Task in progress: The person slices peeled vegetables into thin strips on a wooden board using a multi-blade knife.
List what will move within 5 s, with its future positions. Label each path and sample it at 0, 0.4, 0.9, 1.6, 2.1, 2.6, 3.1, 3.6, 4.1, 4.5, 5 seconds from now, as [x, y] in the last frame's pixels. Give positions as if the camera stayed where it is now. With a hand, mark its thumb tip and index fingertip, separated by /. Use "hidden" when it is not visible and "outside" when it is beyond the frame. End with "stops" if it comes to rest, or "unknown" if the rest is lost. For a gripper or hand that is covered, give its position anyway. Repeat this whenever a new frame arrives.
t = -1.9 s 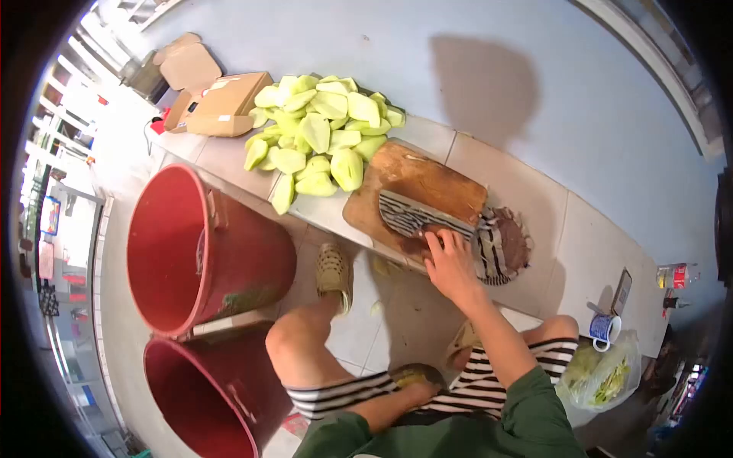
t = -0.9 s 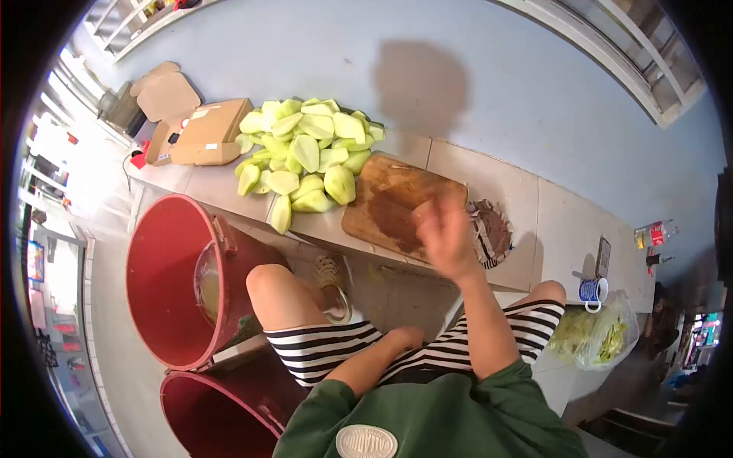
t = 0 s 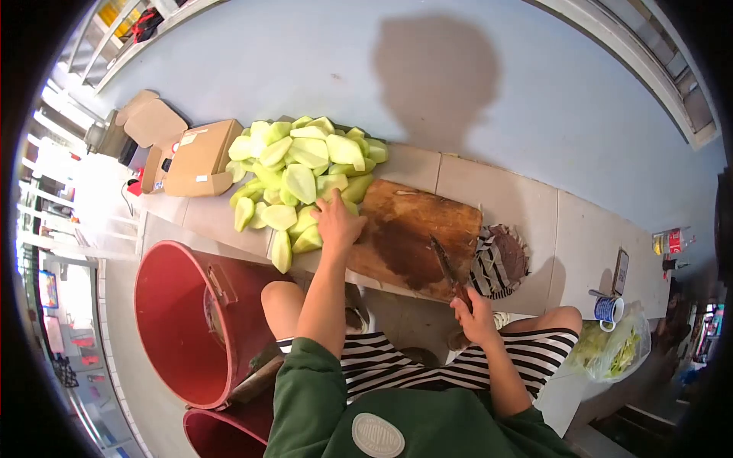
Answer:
cleaver with wooden handle: [448, 270] [433, 281] [433, 271] [443, 270] [462, 263] [460, 256] [449, 249] [462, 260] [449, 249] [463, 262] [456, 258]
peeled pale green vegetable piece: [345, 207] [377, 229] [422, 257] [423, 259] [426, 255] stops
left hand: [359, 221]/[337, 192] [384, 235]/[362, 231] [425, 268]/[420, 272] [421, 267]/[417, 251] [429, 272]/[422, 246] stops
right hand: [456, 298]/[457, 300] [444, 300]/[443, 307] [439, 289]/[442, 286] [441, 290]/[450, 288] [454, 307]/[465, 305] [453, 303]/[466, 304] [444, 285]/[455, 286] [454, 306]/[468, 305] [444, 284]/[457, 283] [456, 303]/[470, 304] [450, 299]/[464, 299]

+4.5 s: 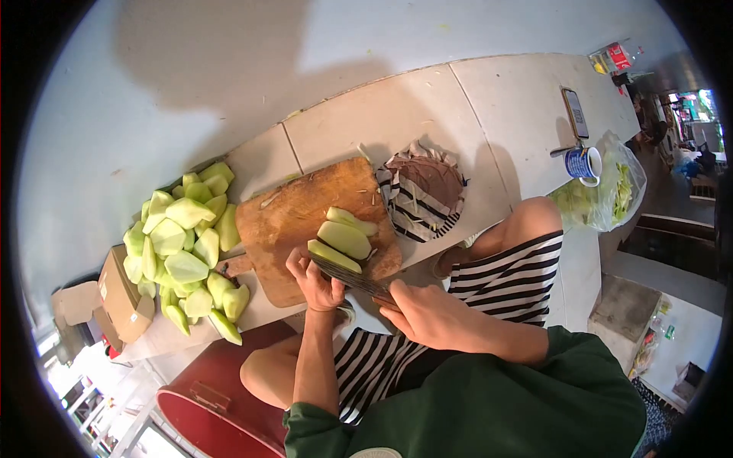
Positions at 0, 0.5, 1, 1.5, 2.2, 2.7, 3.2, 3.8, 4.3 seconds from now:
cleaver with wooden handle: [353, 281] [349, 273] [345, 266] [350, 281] [342, 267] [347, 281] [341, 269] [350, 281] [350, 284]
right hand: [384, 310]/[402, 299] [377, 304]/[394, 292] [372, 296]/[388, 283] [380, 313]/[397, 302] [370, 297]/[384, 284] [376, 311]/[392, 298] [368, 296]/[378, 280] [375, 309]/[388, 293] [374, 313]/[387, 300]

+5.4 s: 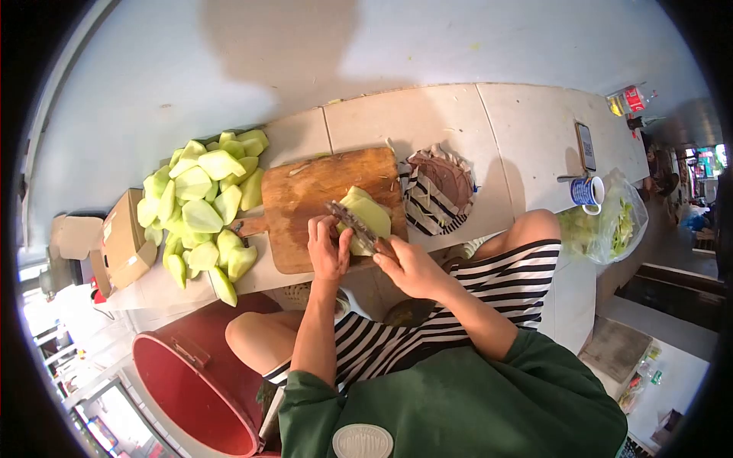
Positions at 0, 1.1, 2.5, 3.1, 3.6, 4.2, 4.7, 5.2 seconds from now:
cleaver with wooden handle: [361, 229] [439, 231] [380, 238] [371, 223] [360, 217] [352, 213] [338, 218] [348, 214]
peeled pale green vegetable piece: [364, 220] [370, 218] [344, 229] stops
left hand: [348, 228]/[337, 220] [380, 228]/[370, 199] [346, 252]/[340, 228] [337, 250]/[337, 225] [335, 246]/[345, 221] stops
right hand: [377, 259]/[385, 252] [451, 262]/[454, 266] [395, 266]/[409, 263] [386, 243]/[400, 239] [378, 241]/[393, 237] [374, 240]/[390, 231] stops

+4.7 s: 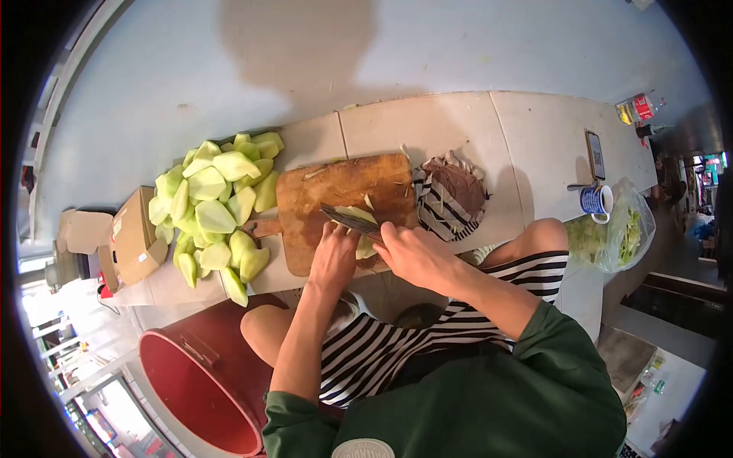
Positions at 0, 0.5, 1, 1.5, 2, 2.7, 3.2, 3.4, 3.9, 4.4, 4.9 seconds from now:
cleaver with wooden handle: [354, 223] [364, 219] [365, 220] [369, 224] [368, 231] [366, 230] [361, 227] [369, 233] [366, 233] stops
right hand: [382, 248]/[398, 239] [385, 247]/[401, 240] [388, 250]/[404, 242] [391, 250]/[408, 243] [391, 258]/[410, 251] [388, 256]/[405, 250] [384, 254]/[402, 247] [389, 258]/[407, 251] [384, 257]/[402, 250] [381, 256]/[397, 249] [383, 259]/[401, 254]

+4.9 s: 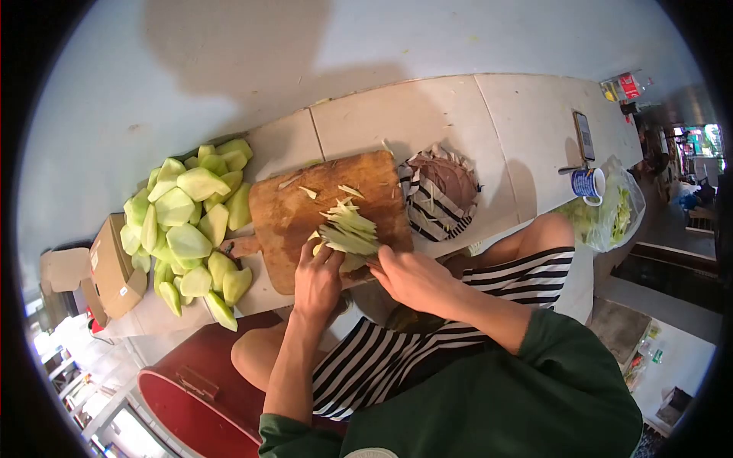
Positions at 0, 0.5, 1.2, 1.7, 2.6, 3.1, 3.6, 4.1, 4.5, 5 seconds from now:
cleaver with wooden handle: [350, 248] [348, 247] [346, 249] [349, 251] [345, 248] [346, 248] [346, 261] stops
right hand: [377, 274]/[395, 265] [375, 276]/[393, 266] [370, 273]/[388, 263] [373, 279]/[389, 269] [366, 272]/[381, 261] [367, 270]/[382, 260] [373, 291]/[390, 280] [367, 287]/[381, 274] stops

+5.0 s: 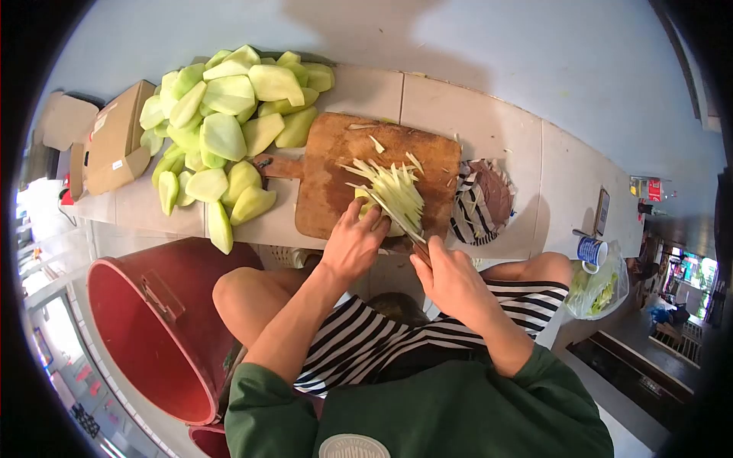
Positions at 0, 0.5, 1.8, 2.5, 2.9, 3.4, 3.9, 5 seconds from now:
cleaver with wooden handle: [400, 223] [387, 210] [389, 221] [380, 213] [382, 214] [386, 225] [380, 221] [375, 220]
left hand: [375, 237]/[385, 219] [376, 238]/[386, 221] [368, 240]/[378, 223] [369, 239]/[377, 224] [367, 240]/[377, 226] [367, 236]/[374, 224] [367, 236]/[373, 225] [362, 234]/[368, 223]
right hand: [411, 255]/[429, 252] [400, 241]/[416, 238] [398, 252]/[415, 249] [394, 245]/[408, 242] [395, 250]/[411, 249] [397, 256]/[412, 251] [394, 251]/[409, 247] [390, 250]/[408, 248]

